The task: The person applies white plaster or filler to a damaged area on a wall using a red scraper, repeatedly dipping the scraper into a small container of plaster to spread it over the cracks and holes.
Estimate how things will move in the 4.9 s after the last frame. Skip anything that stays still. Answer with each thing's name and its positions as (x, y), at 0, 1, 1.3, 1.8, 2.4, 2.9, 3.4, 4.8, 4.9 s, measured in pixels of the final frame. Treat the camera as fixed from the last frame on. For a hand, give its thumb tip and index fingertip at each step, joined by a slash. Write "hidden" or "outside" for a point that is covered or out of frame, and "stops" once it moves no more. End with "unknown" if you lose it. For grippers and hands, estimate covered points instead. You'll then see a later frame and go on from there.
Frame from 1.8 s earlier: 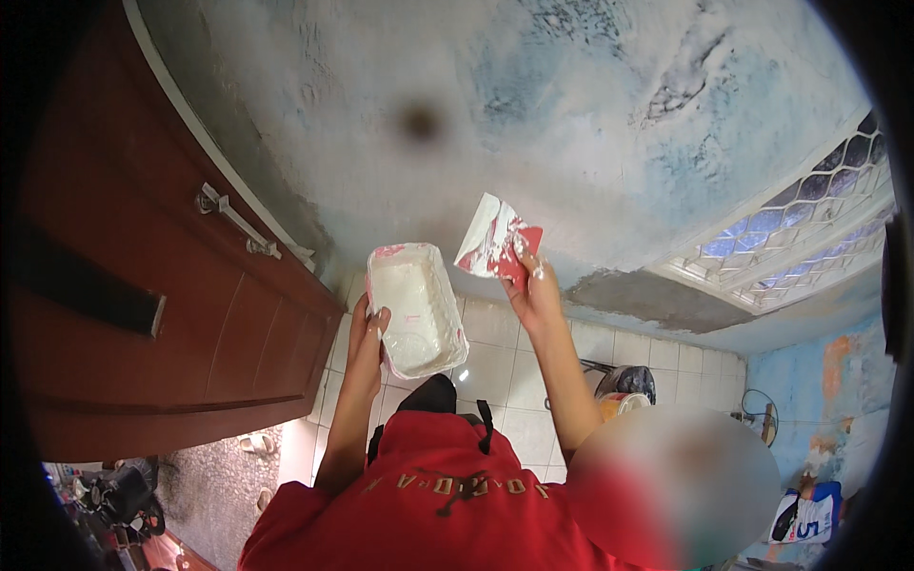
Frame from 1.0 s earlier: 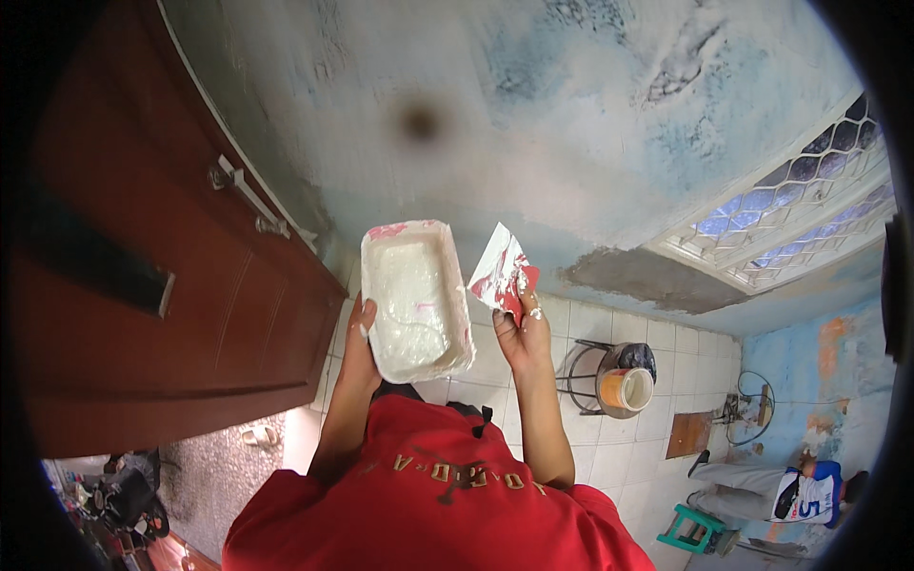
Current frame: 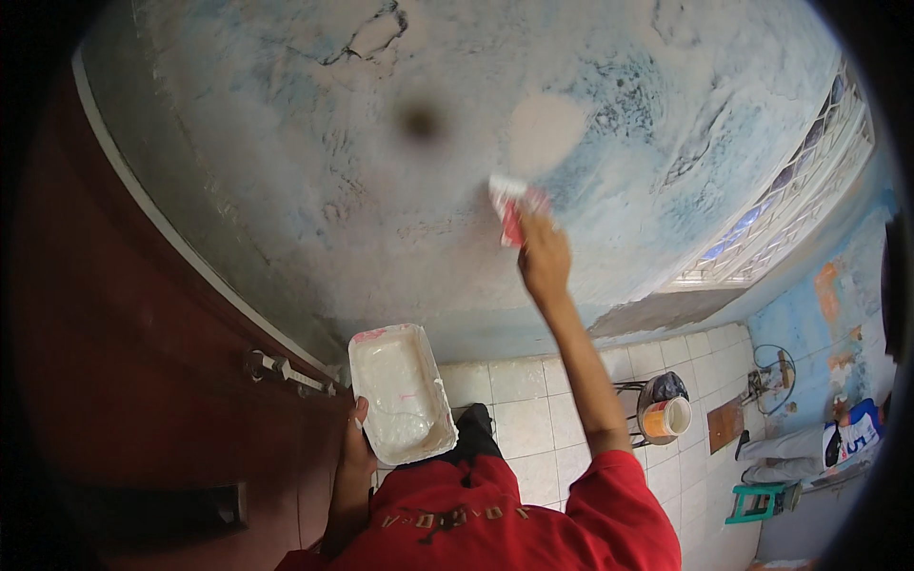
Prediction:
plastic tub of white plaster: (401, 394) (411, 371) (409, 372) (412, 373) (410, 375) (413, 369) (414, 374) (420, 382) (424, 381)
red plastic scraper: (516, 208) (545, 203) (543, 214) (518, 267) (560, 217) (614, 84) (576, 157) (599, 165) (633, 97)
left hand: (362, 398)/(379, 381) (370, 375)/(383, 357) (368, 375)/(383, 358) (369, 372)/(389, 357) (366, 373)/(391, 356) (367, 367)/(395, 352) (373, 370)/(397, 358) (380, 376)/(402, 364) (385, 375)/(406, 365)
right hand: (531, 233)/(524, 203) (549, 234)/(542, 204) (558, 239)/(551, 211) (527, 282)/(521, 260) (567, 243)/(561, 215) (617, 133)/(610, 96) (588, 189)/(579, 157) (609, 197)/(605, 168) (629, 144)/(629, 111)

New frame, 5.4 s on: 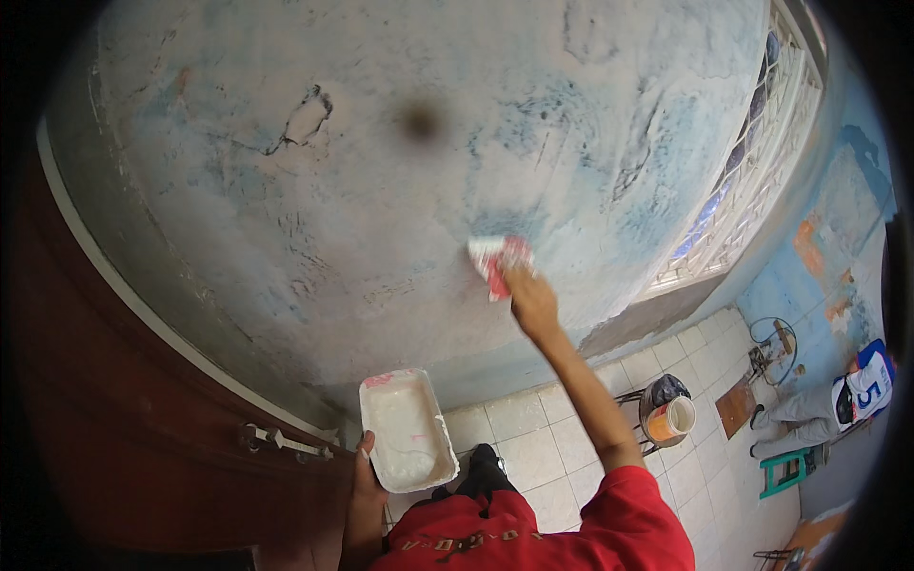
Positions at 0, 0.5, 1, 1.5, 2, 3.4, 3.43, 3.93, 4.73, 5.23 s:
plastic tub of white plaster: (407, 430) (409, 433) (405, 434) (401, 433) (441, 446) (436, 449) (435, 447) (402, 449) (391, 438) (402, 437)
red plastic scraper: (500, 263) (516, 273) (505, 177) (558, 127) (552, 201) (550, 113) (551, 96) (482, 272) (525, 136) (524, 228)
left hand: (367, 434)/(386, 419) (367, 436)/(387, 422) (364, 435)/(383, 421) (360, 436)/(380, 421) (402, 451)/(418, 434) (399, 460)/(410, 440) (398, 458)/(410, 438) (363, 457)/(381, 437) (350, 445)/(370, 426) (361, 443)/(381, 427)
right hand: (520, 281)/(507, 259) (529, 288)/(519, 265) (517, 217)/(505, 188) (564, 174)/(557, 143) (570, 231)/(560, 200) (570, 168)/(557, 134) (573, 147)/(559, 110) (502, 290)/(490, 274) (544, 175)/(533, 143) (544, 254)/(533, 231)

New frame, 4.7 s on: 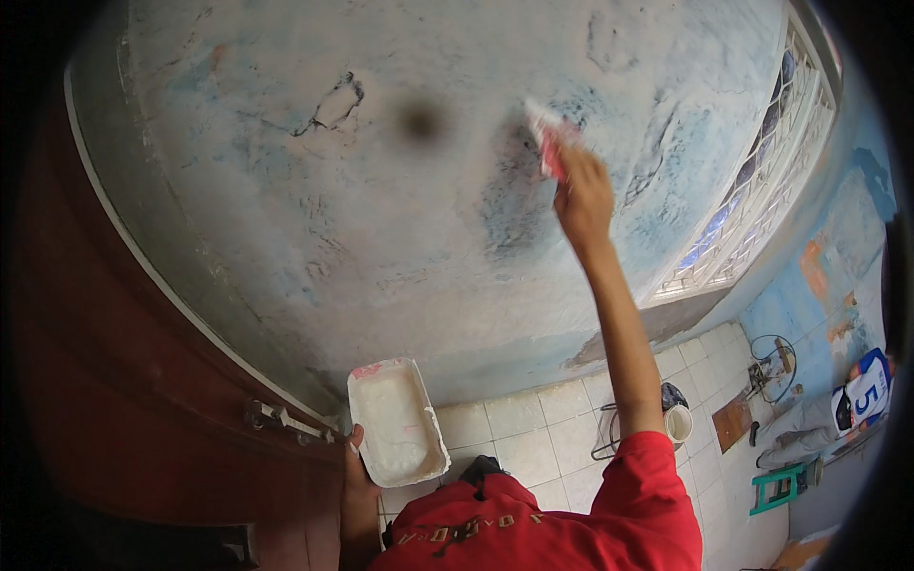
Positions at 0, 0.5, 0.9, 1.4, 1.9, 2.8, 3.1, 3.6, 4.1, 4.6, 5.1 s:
plastic tub of white plaster: (397, 423) (408, 423) (422, 423) (452, 433) (448, 445) (394, 421) (392, 396) (401, 400) (412, 408) (413, 423) (438, 417)
red plastic scraper: (551, 136) (543, 225) (558, 242) (568, 144) (551, 129) (466, 290) (452, 338) (486, 349) (470, 402) (490, 356) (519, 368)
left hand: (356, 427)/(376, 410) (367, 425)/(387, 411) (384, 427)/(404, 411) (416, 440)/(428, 424) (414, 458)/(423, 439) (356, 427)/(370, 412) (355, 404)/(356, 386) (360, 411)/(365, 390) (364, 417)/(380, 401) (372, 426)/(373, 396) (426, 417)/(396, 376)
right hand: (567, 174)/(559, 143) (561, 252)/(552, 228) (562, 270)/(556, 244) (578, 177)/(569, 143) (562, 167)/(556, 132) (480, 307)/(470, 286) (469, 341)/(460, 335) (488, 372)/(489, 358) (461, 406)/(454, 383) (498, 371)/(501, 359) (538, 366)/(539, 340)

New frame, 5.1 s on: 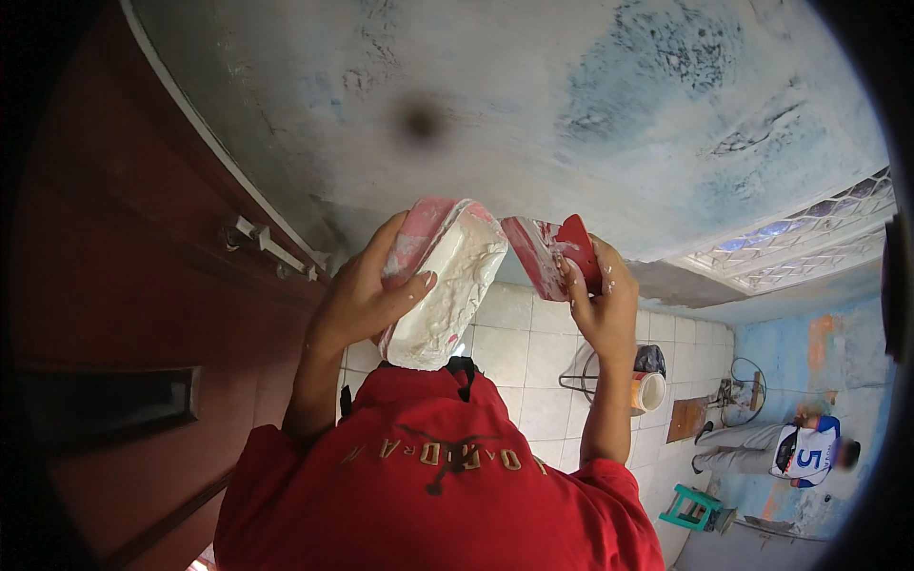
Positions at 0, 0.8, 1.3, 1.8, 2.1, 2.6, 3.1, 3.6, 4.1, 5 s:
plastic tub of white plaster: (441, 281) (563, 275) (553, 276) (541, 269) (560, 276) (550, 291) (473, 259) (423, 264) (407, 268) (405, 270)
red plastic scraper: (551, 257) (611, 274) (582, 296) (569, 331) (622, 291) hidden hidden hidden hidden hidden
left hand: (428, 277)/(407, 218) (585, 264)/(549, 211) (581, 255)/(545, 222) (551, 245)/(511, 224) (554, 258)/(530, 238) (529, 277)/(516, 253) (440, 248)/(434, 224) (387, 246)/(385, 220) (373, 252)/(375, 218) (370, 256)/(370, 227)
right hand: (572, 263)/(584, 236) (622, 269)/(621, 248) (590, 288)/(582, 271) (578, 325)/(561, 313) (633, 296)/(624, 273) unknown

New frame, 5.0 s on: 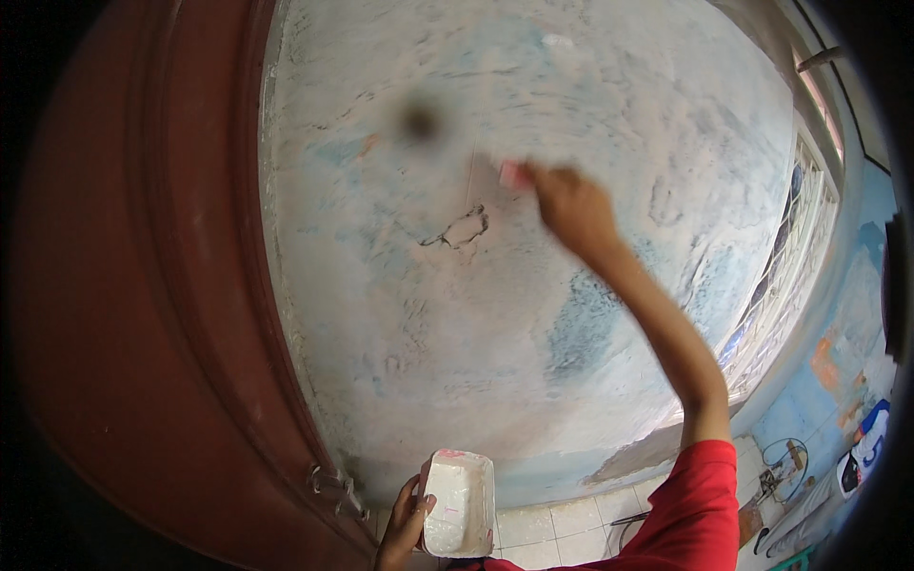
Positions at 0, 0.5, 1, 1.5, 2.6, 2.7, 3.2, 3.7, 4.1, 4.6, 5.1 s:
plastic tub of white plaster: (458, 504) (464, 504) (467, 502) (458, 503) (444, 506) (453, 507) (454, 507) (453, 503) (451, 506) (441, 506) (439, 507)
red plastic scraper: (513, 173) (506, 246) (499, 112) (467, 17) (398, 183) (464, 52) (418, 261) (384, 253) (385, 72) (419, 41) (344, 132)
left hand: (431, 497)/(421, 477) (437, 494)/(426, 474) (442, 494)/(430, 476) (431, 496)/(422, 478) (417, 503)/(404, 482) (428, 503)/(415, 483) (427, 503)/(414, 479) (427, 501)/(411, 484) (425, 500)/(409, 483) (416, 505)/(401, 486) (413, 503)/(396, 487)
right hand: (547, 183)/(531, 166) (519, 272)/(505, 244) (515, 134)/(497, 108) (496, 36)/(482, 21) (429, 192)/(415, 171) (500, 68)/(483, 52) (441, 269)/(428, 246) (390, 280)/(371, 254) (401, 91)/(398, 78) (448, 59)/(441, 45) (376, 142)/(364, 129)

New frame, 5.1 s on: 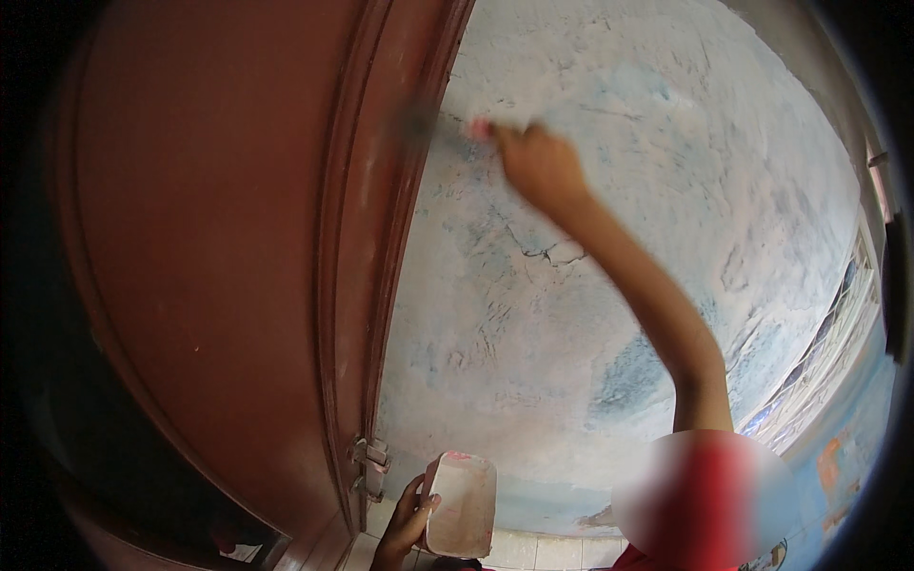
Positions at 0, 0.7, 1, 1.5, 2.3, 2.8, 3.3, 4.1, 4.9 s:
plastic tub of white plaster: (460, 505) (453, 507) (448, 509) (462, 518) (451, 518) (454, 525) (450, 527) (432, 536) (435, 536)
red plastic scraper: (483, 130) (527, 70) (448, 270) (456, 225) (454, 338) (478, 344) (484, 310) (435, 340) (461, 193)
left hand: (438, 495)/(423, 476) (433, 498)/(418, 477) (418, 497)/(412, 476) (442, 504)/(425, 487) (425, 509)/(412, 488) (428, 515)/(417, 494) (422, 520)/(413, 498) (408, 531)/(395, 507) (410, 528)/(399, 506)
right hand: (511, 148)/(502, 133) (531, 103)/(532, 89) (463, 285)/(457, 262) (448, 243)/(447, 221) (472, 353)/(464, 329) (487, 359)/(479, 336) (482, 332)/(475, 307) (434, 355)/(432, 332) (457, 226)/(456, 196)

